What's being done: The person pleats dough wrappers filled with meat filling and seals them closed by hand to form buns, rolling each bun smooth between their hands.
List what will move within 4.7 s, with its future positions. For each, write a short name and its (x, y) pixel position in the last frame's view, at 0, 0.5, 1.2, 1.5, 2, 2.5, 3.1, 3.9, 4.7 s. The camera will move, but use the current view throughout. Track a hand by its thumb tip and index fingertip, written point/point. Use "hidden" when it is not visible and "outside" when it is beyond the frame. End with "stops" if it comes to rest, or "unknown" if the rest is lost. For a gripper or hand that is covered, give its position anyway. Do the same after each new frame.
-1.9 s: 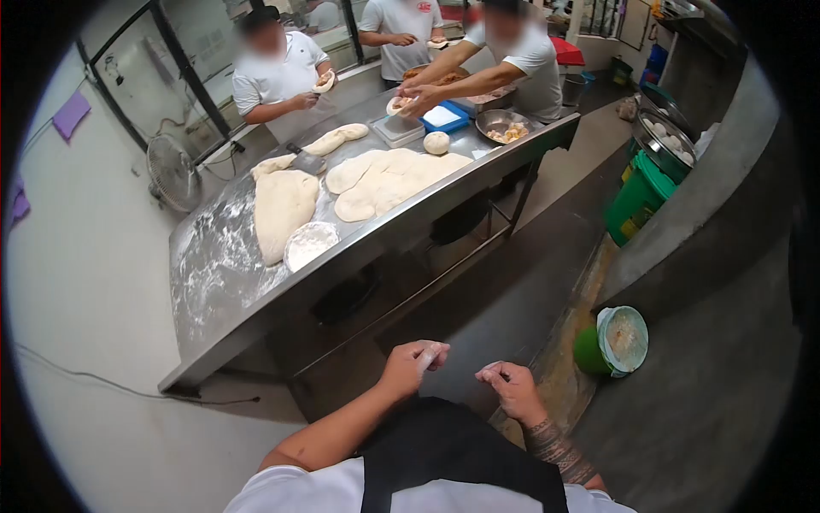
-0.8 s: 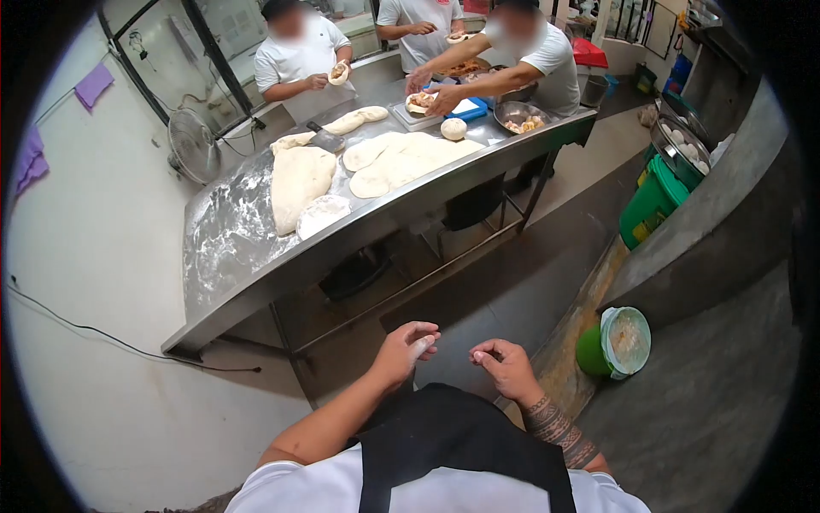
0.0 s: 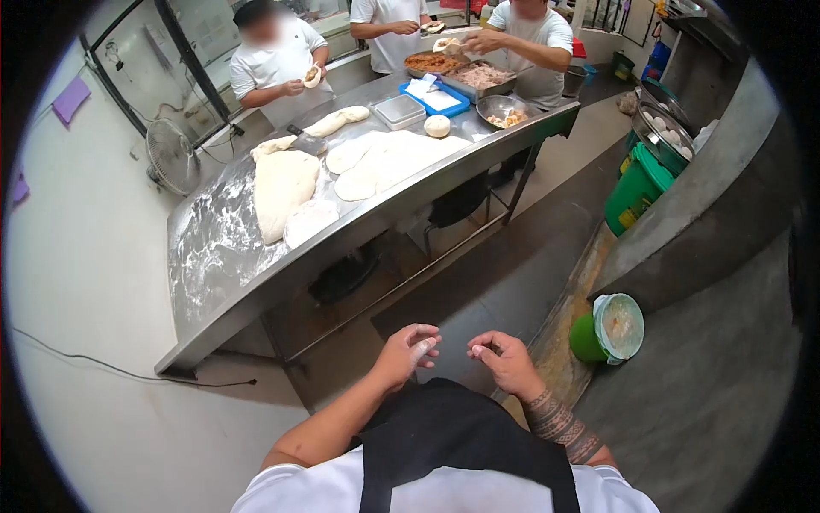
left hand: (432, 341)/(436, 331) (403, 327)/(411, 320) (377, 316)/(386, 313) (386, 314)/(394, 311) (390, 315)/(397, 314) (380, 325)/(388, 322) (368, 322)/(376, 319) (365, 317)/(373, 314) (360, 321)/(368, 318)
right hand: (476, 350)/(472, 347) (442, 338)/(439, 337) (409, 327)/(409, 325) (419, 328)/(417, 326) (423, 328)/(419, 327) (414, 337)/(412, 336) (406, 333)/(403, 331) (403, 324)/(400, 321) (397, 333)/(395, 331)

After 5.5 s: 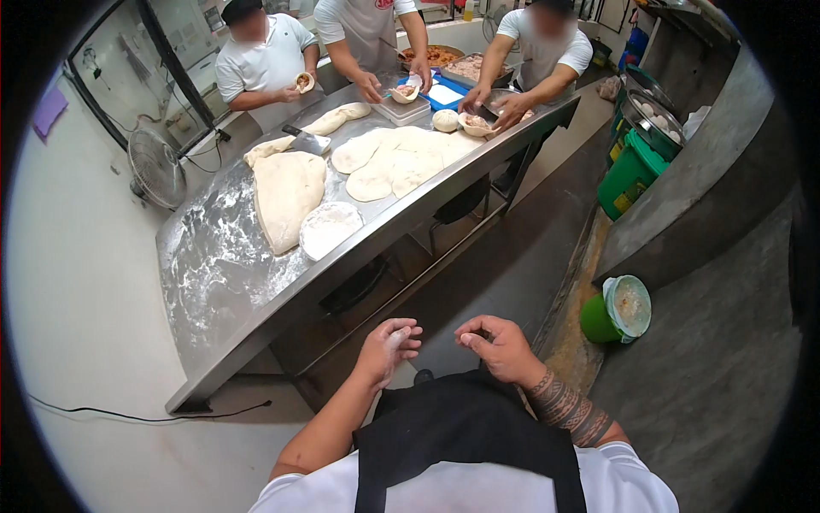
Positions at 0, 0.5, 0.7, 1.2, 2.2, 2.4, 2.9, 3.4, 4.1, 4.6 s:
meat-filled dough wrapper (bun): (405, 92) (405, 92) (405, 92) (405, 92) (405, 92) (405, 92) (405, 92) (405, 92) (411, 146) (401, 123)
left hand: (407, 328)/(413, 323) (409, 327)/(415, 322) (408, 324)/(415, 318) (403, 315)/(411, 309) (494, 196)/(497, 195) (513, 176)/(514, 176) (430, 182)/(433, 184) (448, 183)/(452, 182) (391, 149)/(391, 153) (358, 137)/(370, 138)
right hand: (465, 338)/(460, 336) (468, 335)/(462, 334) (468, 332)/(461, 329) (461, 320)/(455, 318) (532, 173)/(525, 172) (542, 159)/(535, 158) (477, 149)/(469, 156) (478, 154)/(470, 161) (424, 149)/(429, 150) (407, 110)/(403, 117)

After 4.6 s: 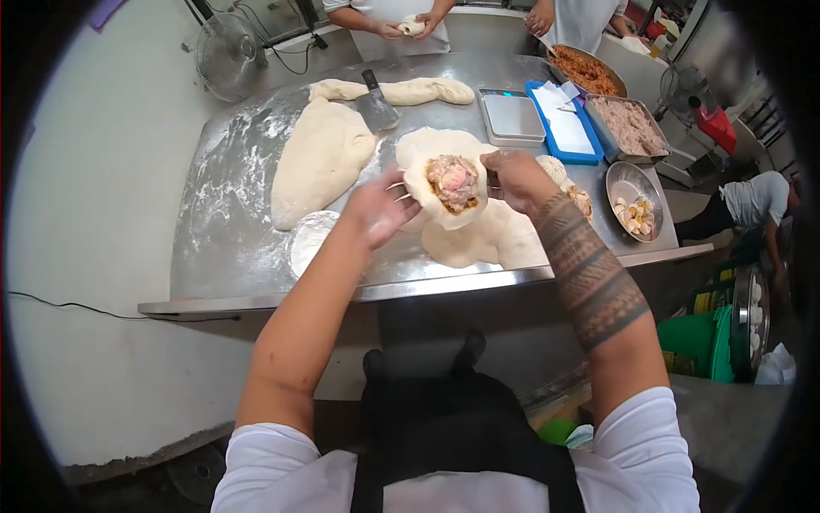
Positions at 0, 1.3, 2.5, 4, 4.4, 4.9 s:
meat-filled dough wrapper (bun): (450, 183) (288, 389) (338, 452) (268, 376) (288, 396) (312, 416)
left hand: (389, 166)/(410, 169) (246, 368)/(288, 364) (299, 424)/(339, 439) (234, 326)/(273, 355) (271, 406)/(297, 381) (304, 434)/(332, 410)
right hand: (484, 154)/(475, 159) (325, 419)/(333, 416) (370, 472)/(377, 469) (274, 386)/(288, 389) (300, 407)/(315, 409) (330, 437)/(352, 435)

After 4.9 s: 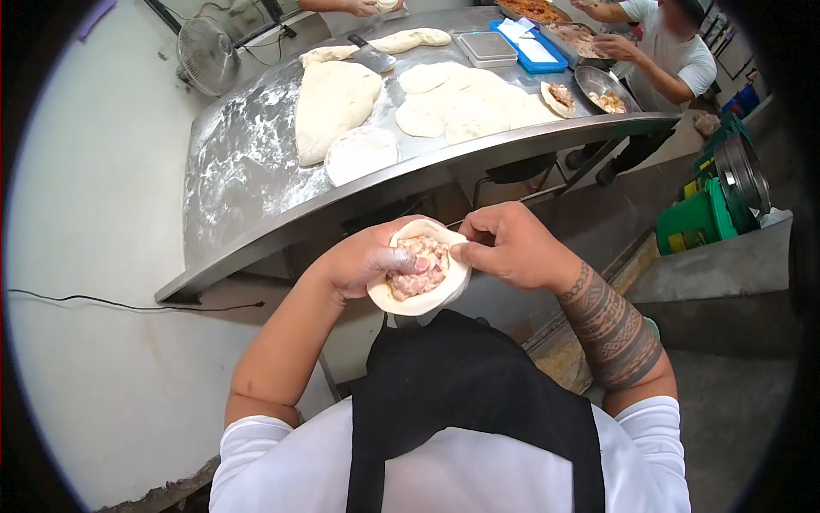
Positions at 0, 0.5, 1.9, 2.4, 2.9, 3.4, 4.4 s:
meat-filled dough wrapper (bun): (418, 265) (418, 262) (404, 252) (447, 247) (472, 257) (477, 253) (436, 262)
left hand: (425, 265)/(444, 235) (413, 261)/(429, 231) (395, 243)/(420, 220) (420, 195)/(460, 209) (408, 212)/(477, 218) (419, 205)/(487, 216) (385, 211)/(449, 223)
right hand: (462, 243)/(477, 246) (450, 240)/(461, 241) (434, 235)/(446, 244) (479, 235)/(488, 237) (501, 244)/(512, 250) (507, 237)/(515, 242) (465, 244)/(478, 247)

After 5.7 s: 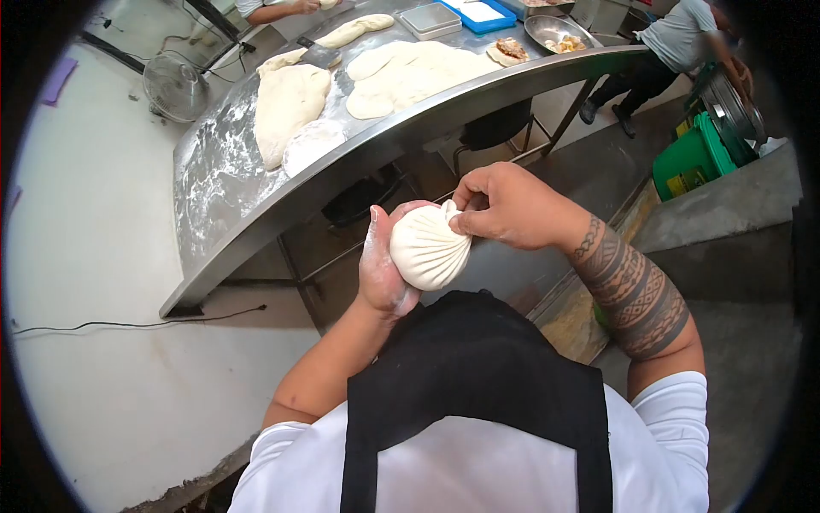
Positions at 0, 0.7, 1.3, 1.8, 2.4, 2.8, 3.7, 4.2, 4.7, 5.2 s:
meat-filled dough wrapper (bun): (430, 245) (482, 233) (470, 211) (388, 170) (308, 159) (294, 151) (333, 144) (334, 146) (361, 125) (418, 98)
left hand: (365, 206)/(430, 202) (412, 220)/(465, 186) (403, 151)/(498, 175) (329, 136)/(415, 130) (282, 122)/(353, 123) (265, 129)/(328, 114) (308, 121)/(376, 113) (304, 116)/(366, 113) (309, 110)/(384, 98) (372, 75)/(436, 79)
right hand: (459, 215)/(469, 216) (513, 218)/(518, 218) (516, 201)/(517, 186) (415, 168)/(419, 147) (320, 166)/(307, 149) (307, 165)/(291, 143) (317, 125)/(315, 104) (341, 162)/(332, 135) (379, 132)/(382, 119) (439, 94)/(442, 84)

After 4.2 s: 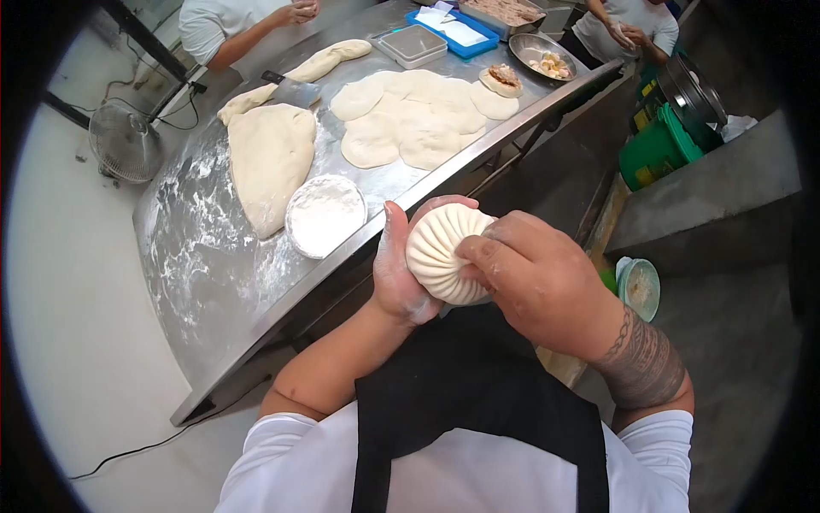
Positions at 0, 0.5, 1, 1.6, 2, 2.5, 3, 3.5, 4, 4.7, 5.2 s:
meat-filled dough wrapper (bun): (452, 253) (486, 226) (526, 182) (588, 106) (584, 116) (615, 122) (625, 124) (611, 76) (562, 55) (500, 52) (521, 30)
meat-filled dough wrapper: (502, 78) (502, 78) (502, 78) (502, 78) (502, 78) (502, 78) (506, 80) (514, 77) (523, 82) (485, 89) (509, 47)
left hand: (373, 200)/(467, 200) (402, 200)/(479, 178) (455, 144)/(517, 149) (565, 79)/(540, 102) (575, 124)/(543, 61) (464, 80)/(464, 84) (486, 74)/(485, 75) (491, 59)/(490, 63) (523, 67)/(520, 79) (454, 74)/(472, 80) (456, 43)/(476, 40)
right hand: (482, 280)/(472, 250) (518, 240)/(528, 229) (557, 186)/(563, 176) (599, 103)/(566, 87) (599, 103)/(566, 100) (635, 117)/(595, 112) (647, 122)/(610, 115) (626, 67)/(602, 63) (564, 50)/(551, 47) (501, 58)/(493, 44) (533, 34)/(498, 43)

